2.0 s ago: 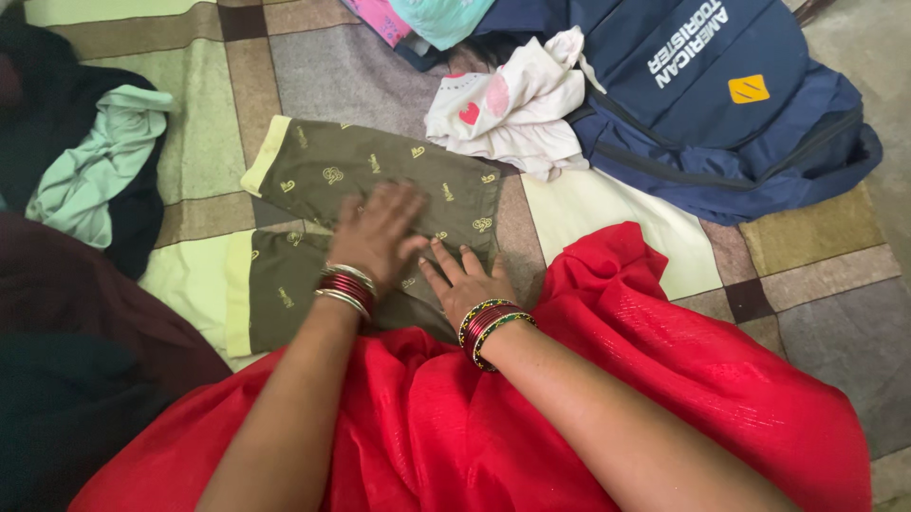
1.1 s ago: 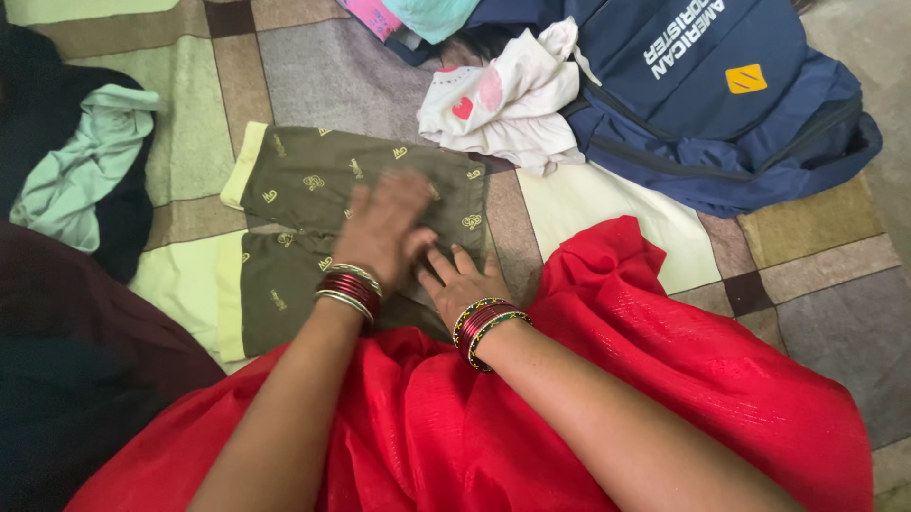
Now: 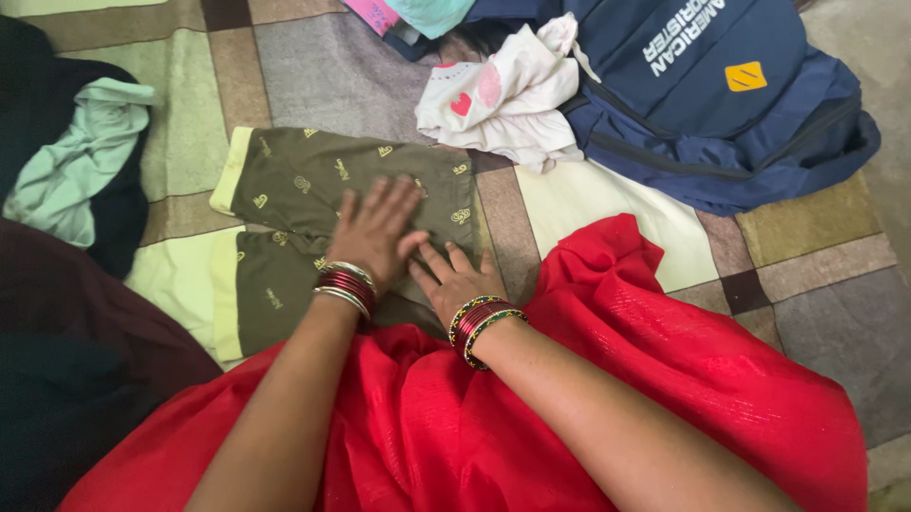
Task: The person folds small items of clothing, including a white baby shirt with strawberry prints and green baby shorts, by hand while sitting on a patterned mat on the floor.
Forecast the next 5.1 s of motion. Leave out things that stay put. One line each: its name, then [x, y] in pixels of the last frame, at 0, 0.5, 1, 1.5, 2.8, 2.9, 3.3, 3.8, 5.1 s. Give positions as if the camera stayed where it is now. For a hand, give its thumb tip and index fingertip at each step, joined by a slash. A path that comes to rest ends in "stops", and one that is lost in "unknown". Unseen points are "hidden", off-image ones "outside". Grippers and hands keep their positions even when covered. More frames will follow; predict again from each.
olive green baby shorts with yellow cuffs: [352, 232] [352, 232] [366, 262] [373, 271] [362, 274] [360, 276] [345, 231] [344, 197] [365, 214]
left hand: [426, 236]/[416, 186] [273, 244]/[218, 198] [272, 344]/[236, 319] [215, 319]/[201, 300] [218, 290]/[192, 289] [212, 279]/[187, 281] [201, 180]/[193, 182] [241, 156]/[205, 122] [359, 199]/[340, 155]
right hand: [441, 295]/[413, 259] [421, 331]/[390, 303] [461, 378]/[447, 349] [471, 375]/[456, 350] [492, 311]/[491, 291] [491, 300]/[491, 280] [476, 220]/[476, 204] [473, 206]/[484, 153] [460, 262]/[458, 226]

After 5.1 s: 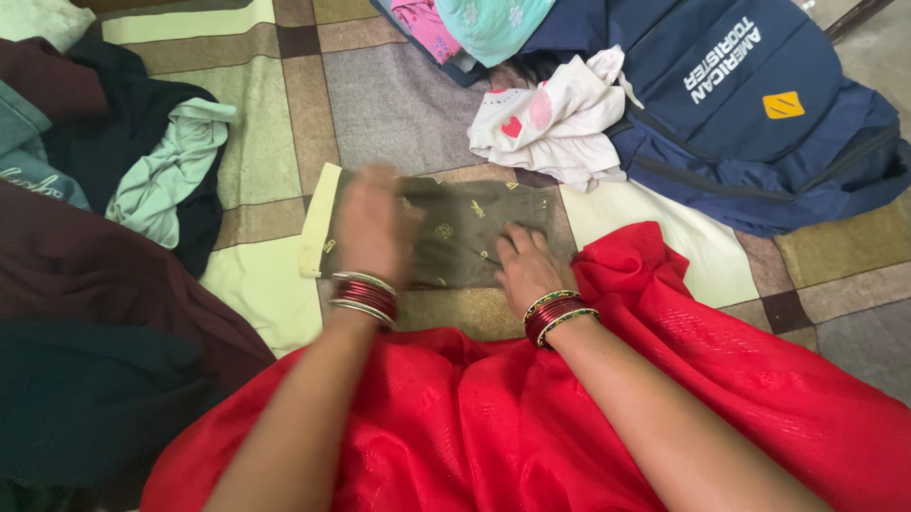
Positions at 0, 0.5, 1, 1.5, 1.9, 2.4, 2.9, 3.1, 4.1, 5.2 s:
left hand: [410, 214]/[396, 173] [391, 219]/[351, 180] [496, 262]/[482, 211] [388, 210]/[347, 174] [448, 241]/[428, 195] [472, 254]/[461, 207] [415, 216]/[382, 172] [479, 250]/[468, 199] [376, 210]/[343, 171] [402, 219]/[374, 177]
right hand: [502, 277]/[500, 242] [499, 300]/[496, 240] [487, 324]/[489, 254] [486, 329]/[483, 248] [489, 331]/[486, 248] stops

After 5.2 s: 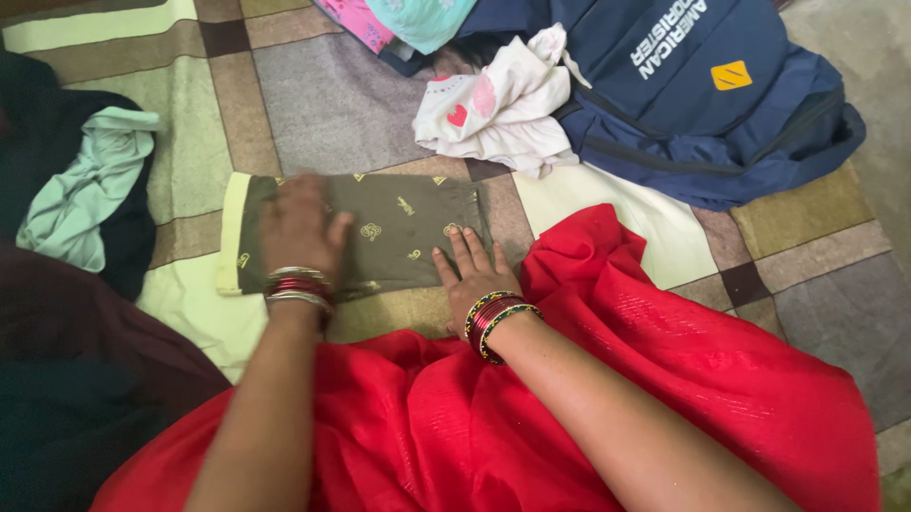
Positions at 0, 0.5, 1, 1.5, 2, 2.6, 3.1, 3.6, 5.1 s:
left hand: [348, 215]/[314, 173] [422, 241]/[410, 193] [422, 230]/[400, 178] [330, 203]/[287, 164] [305, 203]/[253, 170] [315, 207]/[266, 175] [372, 221]/[340, 178] [438, 242]/[420, 189] [317, 210]/[264, 179]

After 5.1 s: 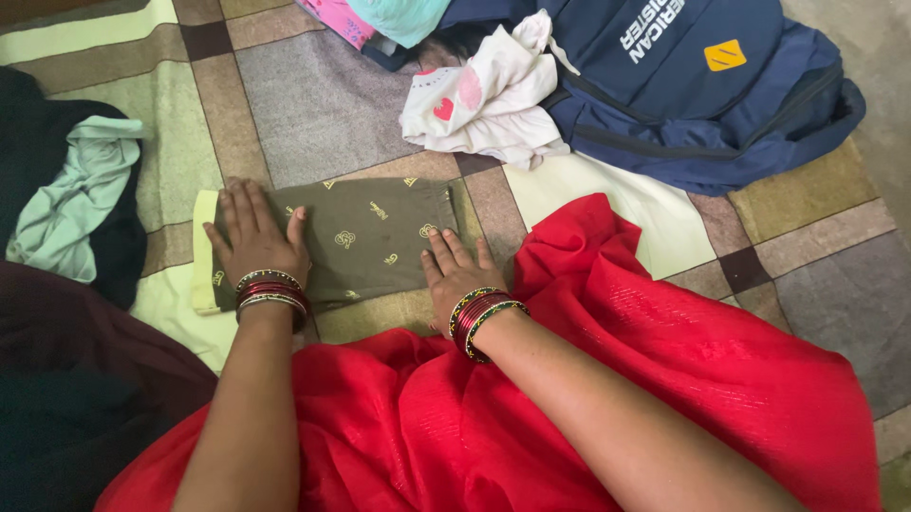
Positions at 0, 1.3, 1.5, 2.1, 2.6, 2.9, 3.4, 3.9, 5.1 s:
left hand: [307, 207]/[254, 176] [284, 200]/[226, 174] [401, 218]/[367, 171] [371, 211]/[336, 169] [296, 199]/[242, 169] [423, 233]/[400, 181] [408, 223]/[377, 174] [326, 201]/[277, 165] [273, 204]/[213, 184]

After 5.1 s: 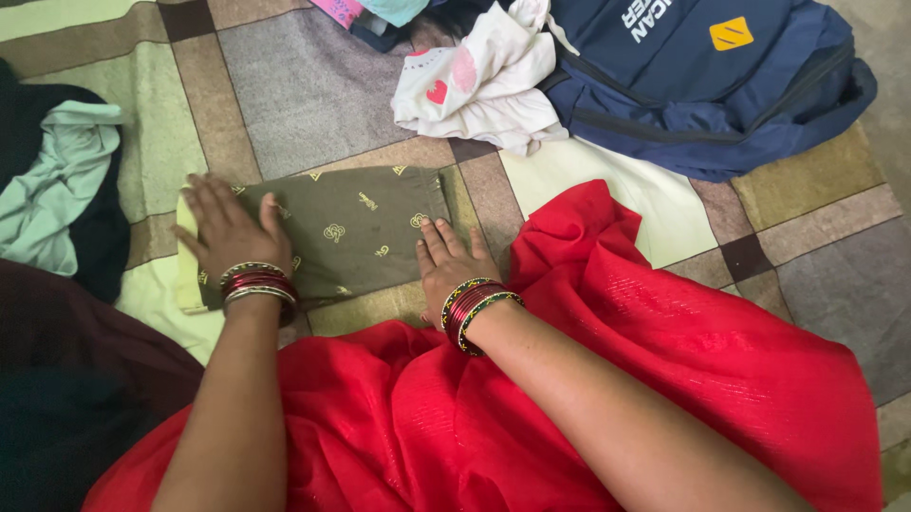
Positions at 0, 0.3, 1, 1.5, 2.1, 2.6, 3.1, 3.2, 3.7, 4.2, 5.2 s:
olive green baby shorts with yellow cuffs: [316, 235] [316, 235] [316, 235] [316, 235] [316, 235] [350, 228] [349, 229] [352, 229] [424, 216] [414, 212] [402, 220]
left hand: [269, 191]/[207, 170] [420, 219]/[387, 166] [401, 215]/[363, 167] [423, 215]/[387, 158] [274, 202]/[204, 167] [265, 241]/[204, 237] [276, 244]/[226, 227] [278, 226]/[211, 196] [363, 213]/[353, 200] [376, 240]/[341, 193] [393, 265]/[390, 181]
right hand: [425, 313]/[422, 239] [427, 318]/[425, 241] [427, 316]/[423, 238] [426, 314]/[425, 237] [428, 315]/[425, 239] [439, 302]/[433, 228] [427, 296]/[409, 224] [390, 261]/[378, 186] [393, 215]/[399, 197] [436, 267]/[419, 239] [433, 269]/[432, 248]

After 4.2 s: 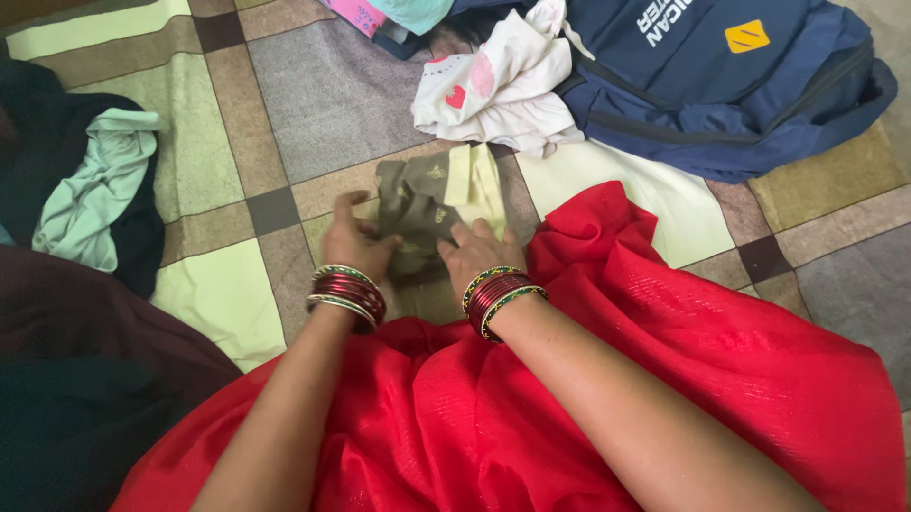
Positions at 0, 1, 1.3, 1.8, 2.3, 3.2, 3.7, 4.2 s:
olive green baby shorts with yellow cuffs: [437, 210] [427, 217] [428, 216] [429, 218] [428, 224] [427, 230] stops
left hand: [400, 241]/[366, 196] [417, 264]/[413, 182] [419, 264]/[414, 186] [417, 263]/[417, 187] [423, 278]/[439, 233] [398, 244]/[358, 203] [414, 225]/[410, 206] [426, 251]/[427, 244]
right hand: [458, 265]/[442, 238] [456, 267]/[454, 247] [454, 263]/[452, 257] [458, 253]/[456, 252] [446, 243]/[451, 244] [466, 250]/[466, 222] [462, 258]/[465, 225] [450, 276]/[459, 226]

